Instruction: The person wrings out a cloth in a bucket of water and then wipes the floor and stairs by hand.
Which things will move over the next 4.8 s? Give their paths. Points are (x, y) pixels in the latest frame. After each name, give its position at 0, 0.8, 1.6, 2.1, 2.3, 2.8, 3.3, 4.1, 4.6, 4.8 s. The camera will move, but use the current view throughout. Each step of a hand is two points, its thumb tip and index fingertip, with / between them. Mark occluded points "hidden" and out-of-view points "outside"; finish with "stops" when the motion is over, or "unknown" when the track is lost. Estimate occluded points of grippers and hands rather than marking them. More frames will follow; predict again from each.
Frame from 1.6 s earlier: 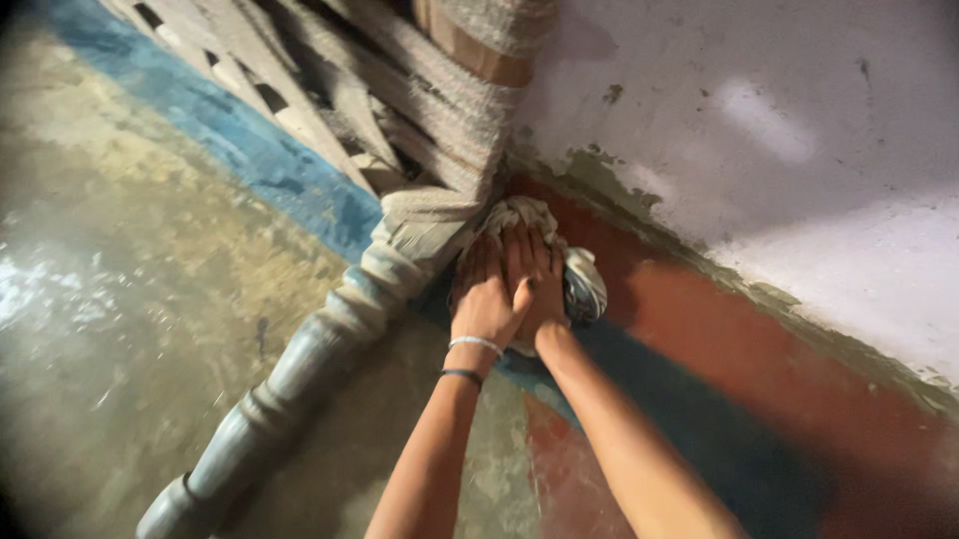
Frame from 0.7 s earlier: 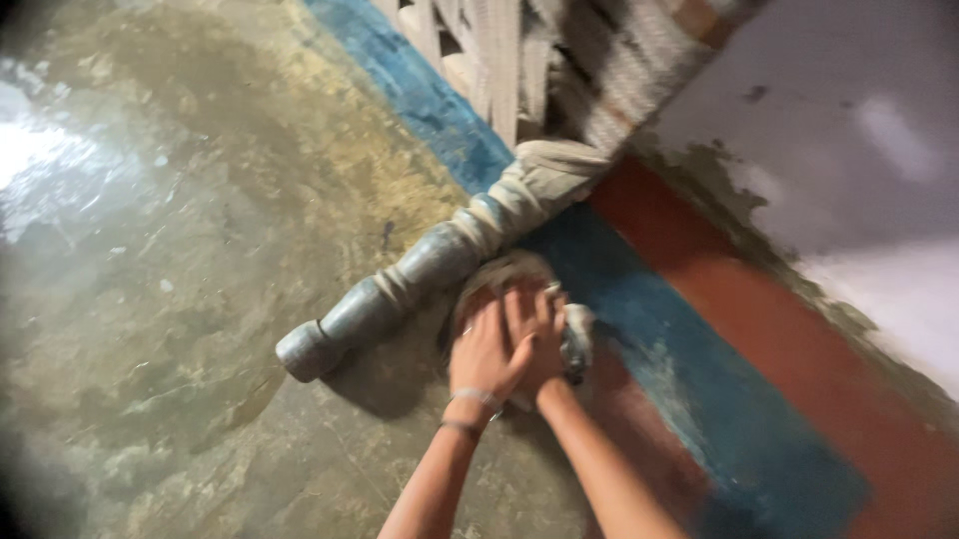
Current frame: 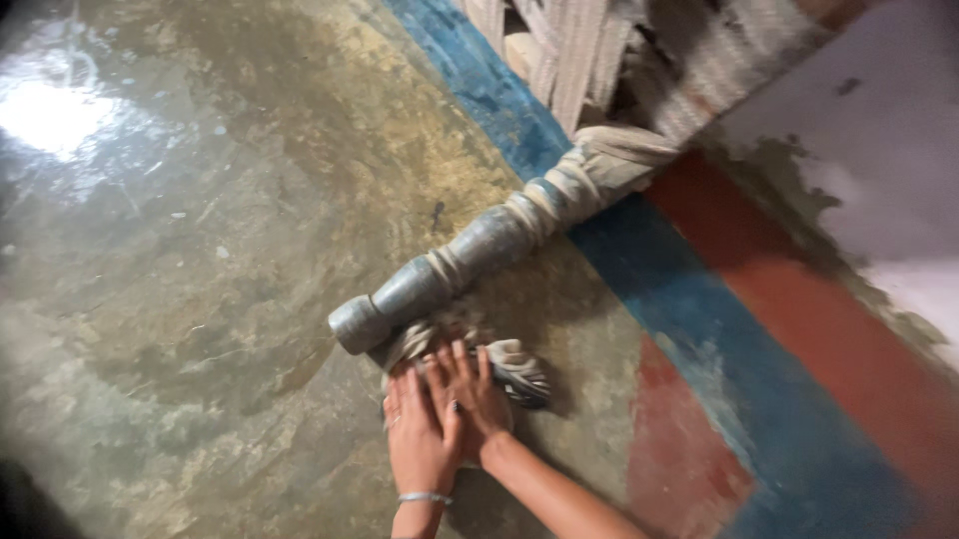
beige cleaning cloth with dark stripes: (462, 374) (571, 373) (642, 373) (646, 513) (619, 516) (682, 480) (683, 434) (771, 494) outside outside
left hand: (455, 402)/(411, 367) (573, 413)/(552, 350) (655, 406)/(637, 334) (639, 516)/(634, 452) (631, 460)/(624, 411) (605, 492)/(601, 473) (661, 434)/(641, 373) (786, 494)/(786, 460) outside outside
right hand: (432, 401)/(429, 353) (552, 383)/(579, 352) (630, 371)/(655, 347) (650, 508)/(706, 497) (655, 469)/(700, 451) outside/(732, 510) (620, 432)/(670, 393) (747, 471)/(791, 471) outside outside

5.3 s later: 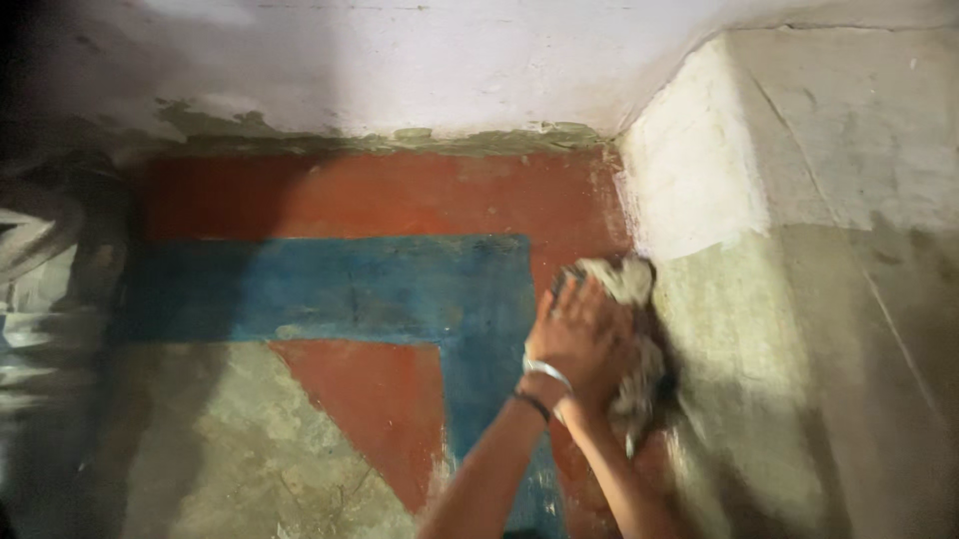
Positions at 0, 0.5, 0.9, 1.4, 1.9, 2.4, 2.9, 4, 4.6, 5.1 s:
beige cleaning cloth with dark stripes: (617, 337) (498, 326) (569, 329) (295, 323) (255, 352) (295, 206) (283, 205) (226, 175) stops
woven cot with turned wooden legs: (42, 247) (42, 247) (42, 247) (42, 247) (42, 247) (42, 247) (42, 247) outside outside outside
left hand: (615, 333)/(601, 288) (496, 352)/(462, 302) (571, 338)/(549, 280) (300, 327)/(246, 298) (299, 358)/(234, 333) (299, 195)/(243, 177) (294, 202)/(246, 182) (116, 263)/(45, 228) (130, 265)/(31, 230) (31, 232)/outside
right hand: (577, 339)/(598, 316) (449, 370)/(479, 313) (526, 343)/(562, 301) (270, 350)/(260, 302) (275, 384)/(245, 341) (324, 251)/(279, 190) (316, 255)/(275, 190) (172, 244)/(72, 210) (160, 241)/(48, 216) (74, 216)/outside

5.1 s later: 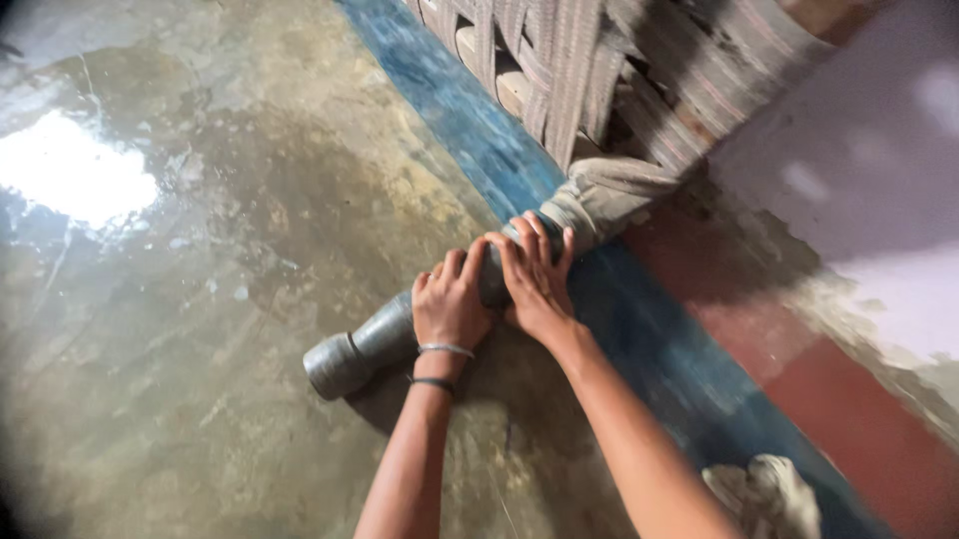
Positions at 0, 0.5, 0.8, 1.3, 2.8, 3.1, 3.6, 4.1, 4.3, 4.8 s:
beige cleaning cloth with dark stripes: (764, 502) (764, 502) (764, 502) (764, 502) (687, 312) (661, 297) (593, 223) (584, 232) (584, 241) (535, 305)
woven cot with turned wooden legs: (617, 180) (632, 144) (634, 143) (623, 164) (616, 149) stops
left hand: (486, 299)/(482, 239) (496, 270)/(485, 206) (493, 265)/(486, 200) (479, 284)/(459, 212) (720, 354)/(706, 312) (688, 317)/(674, 267) (606, 231)/(597, 196) (592, 233)/(590, 199) (590, 249)/(581, 224) (524, 343)/(512, 300)
right hand: (509, 303)/(493, 236) (507, 270)/(494, 202) (507, 264)/(495, 197) (496, 284)/(482, 211) (699, 346)/(727, 305) (676, 315)/(710, 276) (608, 238)/(613, 202) (590, 243)/(598, 206) (583, 254)/(593, 218) (536, 339)/(529, 295)

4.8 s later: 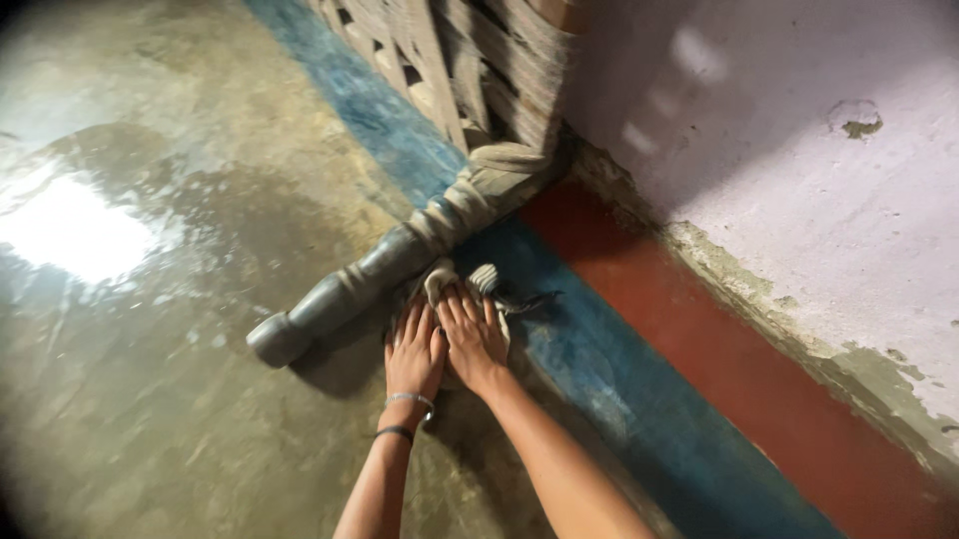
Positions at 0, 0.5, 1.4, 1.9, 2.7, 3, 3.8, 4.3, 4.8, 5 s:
beige cleaning cloth with dark stripes: (462, 302) (437, 437) (456, 484) (458, 476) (505, 318) (415, 376) (628, 374) (553, 214) (580, 227) (576, 238)
left hand: (440, 333)/(427, 300) (442, 472)/(420, 434) (424, 533)/(438, 494) (455, 494)/(441, 443) (490, 318)/(484, 281) (413, 397)/(388, 363) (613, 368)/(628, 333) (545, 210)/(535, 179) (568, 224)/(553, 191) (567, 241)/(549, 210)
right hand: (453, 329)/(442, 294) (449, 463)/(437, 425) (531, 521)/(497, 487) (461, 497)/(457, 449) (470, 311)/(501, 280) (386, 393)/(399, 353) (604, 353)/(654, 344) (534, 198)/(560, 170) (559, 198)/(585, 167) (556, 219)/(578, 189)

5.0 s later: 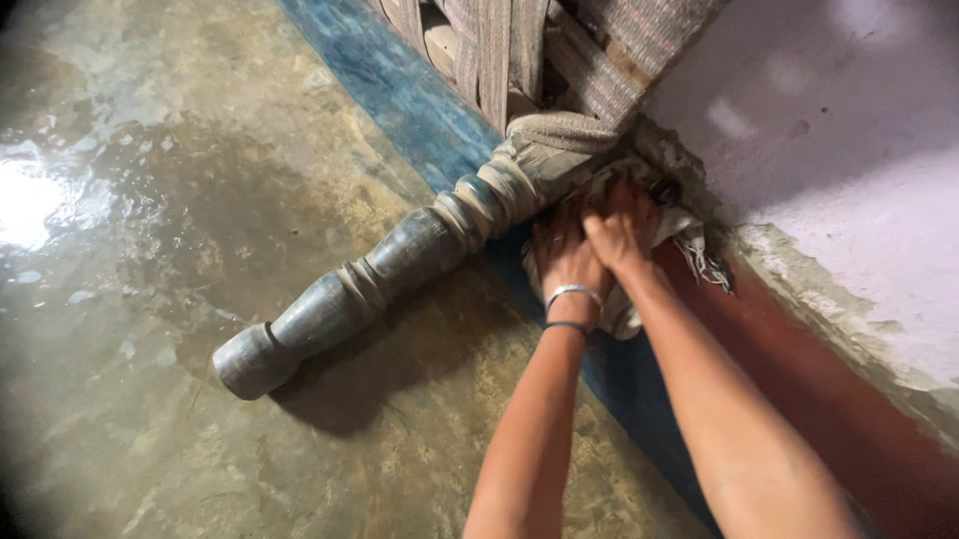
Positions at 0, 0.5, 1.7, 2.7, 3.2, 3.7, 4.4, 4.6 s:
beige cleaning cloth with dark stripes: (611, 240) (454, 360) outside outside outside outside outside outside
left hand: (604, 243)/(586, 202) (462, 369)/(436, 326) outside/(620, 535) outside unknown
right hand: (589, 213)/(618, 179) (431, 339)/(449, 299) (616, 534)/(651, 511) outside unknown

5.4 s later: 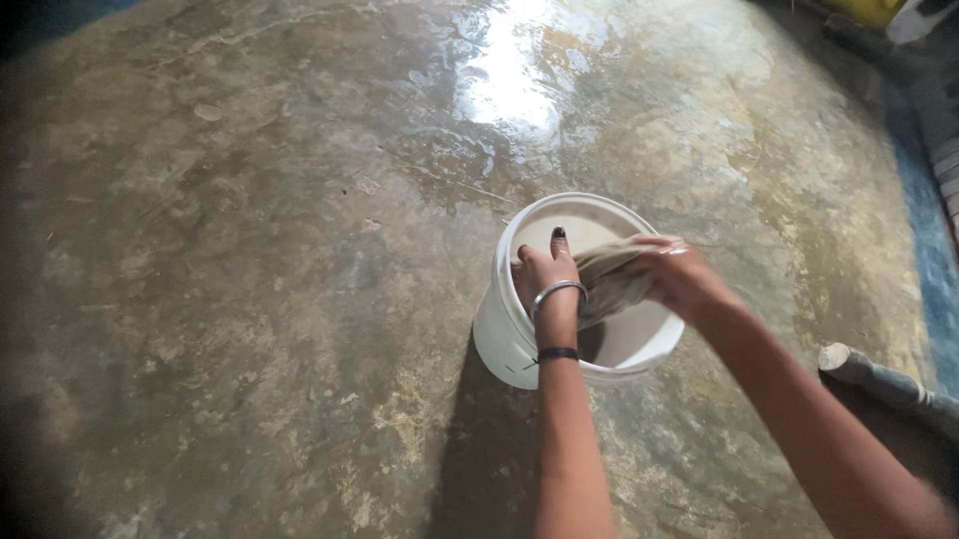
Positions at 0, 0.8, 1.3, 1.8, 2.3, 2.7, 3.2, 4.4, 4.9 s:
beige cleaning cloth with dark stripes: (611, 280) (582, 269) (580, 266) (575, 268) (589, 248) (582, 250) (589, 256) (892, 509) outside
left hand: (559, 233)/(533, 258) (558, 199)/(567, 209) (572, 213)/(535, 224) (554, 224)/(551, 232) (556, 214)/(564, 222) (572, 229)/(559, 246) (589, 241)/(577, 254) (881, 430)/(798, 413) outside
right hand: (642, 253)/(632, 242) (620, 242)/(587, 245) (614, 243)/(593, 230) (600, 225)/(608, 227) (611, 228)/(634, 223) (590, 228)/(584, 232) (603, 243)/(583, 244) outside outside

